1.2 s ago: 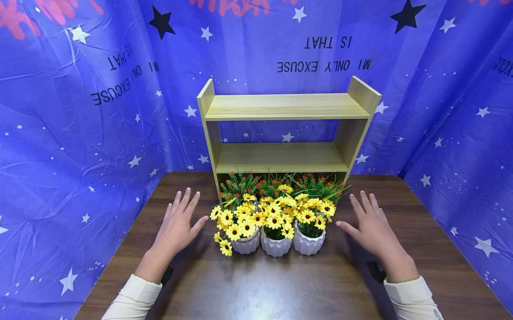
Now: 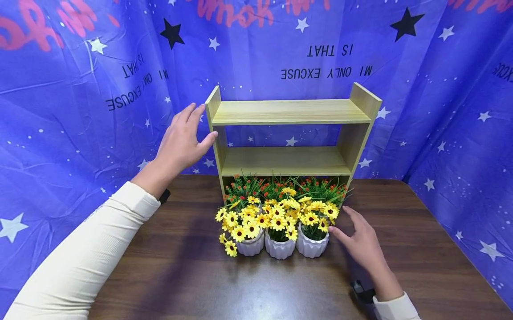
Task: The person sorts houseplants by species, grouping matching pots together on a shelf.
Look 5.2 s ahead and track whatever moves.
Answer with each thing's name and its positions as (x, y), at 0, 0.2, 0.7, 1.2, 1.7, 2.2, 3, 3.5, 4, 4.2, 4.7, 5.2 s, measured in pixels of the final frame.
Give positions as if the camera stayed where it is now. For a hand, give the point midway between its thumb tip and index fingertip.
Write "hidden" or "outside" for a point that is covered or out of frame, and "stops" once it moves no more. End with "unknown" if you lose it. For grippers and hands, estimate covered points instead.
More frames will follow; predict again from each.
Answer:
yellow daisies in white ribbed pot: (314, 232) (314, 232) (314, 232) (314, 232) (314, 232) (314, 231) (314, 230) (318, 225) (321, 218) (324, 212) (334, 195) (346, 174)
left hand: (208, 119) (211, 110) (218, 108) stops
right hand: (338, 219) (336, 220) (331, 226) (322, 235) (320, 237) (319, 236) (320, 235) (322, 231) (325, 225) (328, 220) (339, 204) (350, 182)

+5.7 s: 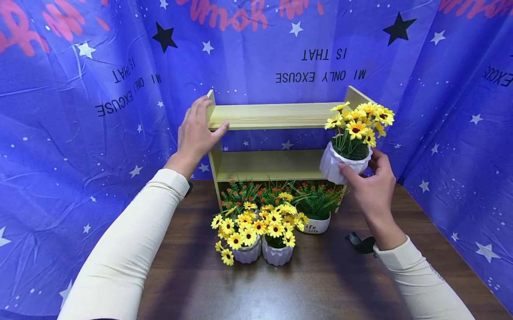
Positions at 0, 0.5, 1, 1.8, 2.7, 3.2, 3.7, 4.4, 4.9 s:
yellow daisies in white ribbed pot: (351, 148) (355, 122) (356, 102) (340, 88) (333, 83) stops
left hand: (219, 111) (221, 117) (220, 122) (221, 122) (220, 118) stops
right hand: (355, 156) (359, 132) (359, 113) (346, 99) (337, 94) (338, 90) (344, 106) (331, 167) (323, 206)

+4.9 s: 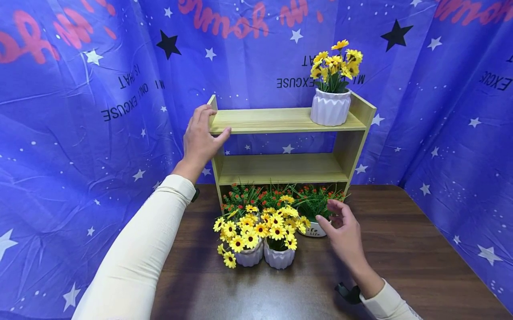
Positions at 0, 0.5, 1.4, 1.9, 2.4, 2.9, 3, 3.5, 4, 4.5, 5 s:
yellow daisies in white ribbed pot: (280, 240) (280, 240) (280, 240) (279, 239) (278, 238) (279, 235) (279, 233) (287, 218) (300, 186) (303, 146) (297, 108)
right hand: (324, 208) (312, 234) (289, 247) (285, 246) (283, 245) (282, 242) (283, 241) (291, 226) (304, 197) (307, 156) (301, 121)

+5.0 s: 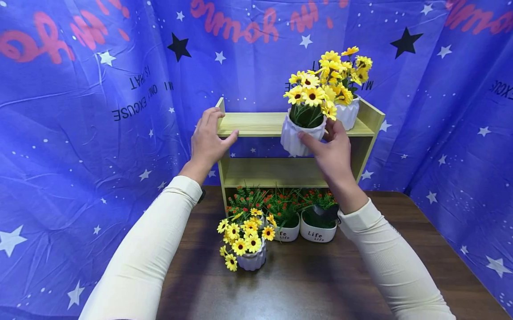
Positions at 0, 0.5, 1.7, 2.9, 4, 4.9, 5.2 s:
yellow daisies in white ribbed pot: (307, 112) (302, 101) (296, 92) stops
right hand: (310, 125) (306, 112) (300, 101) (300, 156) (291, 228) (262, 251) (260, 250)

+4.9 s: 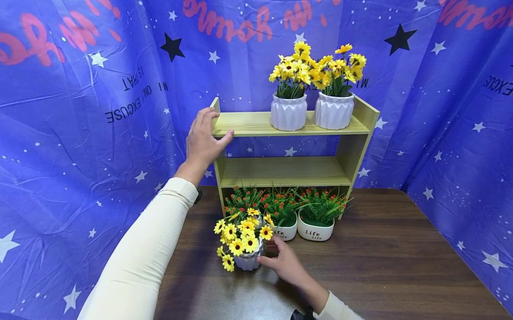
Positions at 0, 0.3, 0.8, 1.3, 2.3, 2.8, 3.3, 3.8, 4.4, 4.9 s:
yellow daisies in white ribbed pot with twine: (245, 244) (245, 244) (244, 244) (243, 244) (247, 239) (256, 227) (262, 199) (261, 162) (259, 115) (251, 108)
right hand: (260, 251) (257, 250) (251, 250) (246, 255) (251, 243) (261, 235) (269, 204) (267, 164) (262, 124) (255, 116)

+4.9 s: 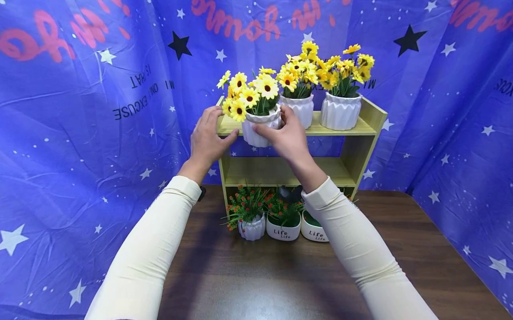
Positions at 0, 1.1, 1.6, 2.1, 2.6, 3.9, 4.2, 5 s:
yellow daisies in white ribbed pot with twine: (258, 108) (251, 99) stops
red-flowered grass in white 'Life' pot: (315, 222) (315, 222) (315, 222) (315, 222) (315, 222) (315, 222) (315, 222) (332, 218)
right hand: (261, 116) (256, 107) (253, 104) (267, 114) (306, 145) (347, 221) (338, 225) (330, 225)

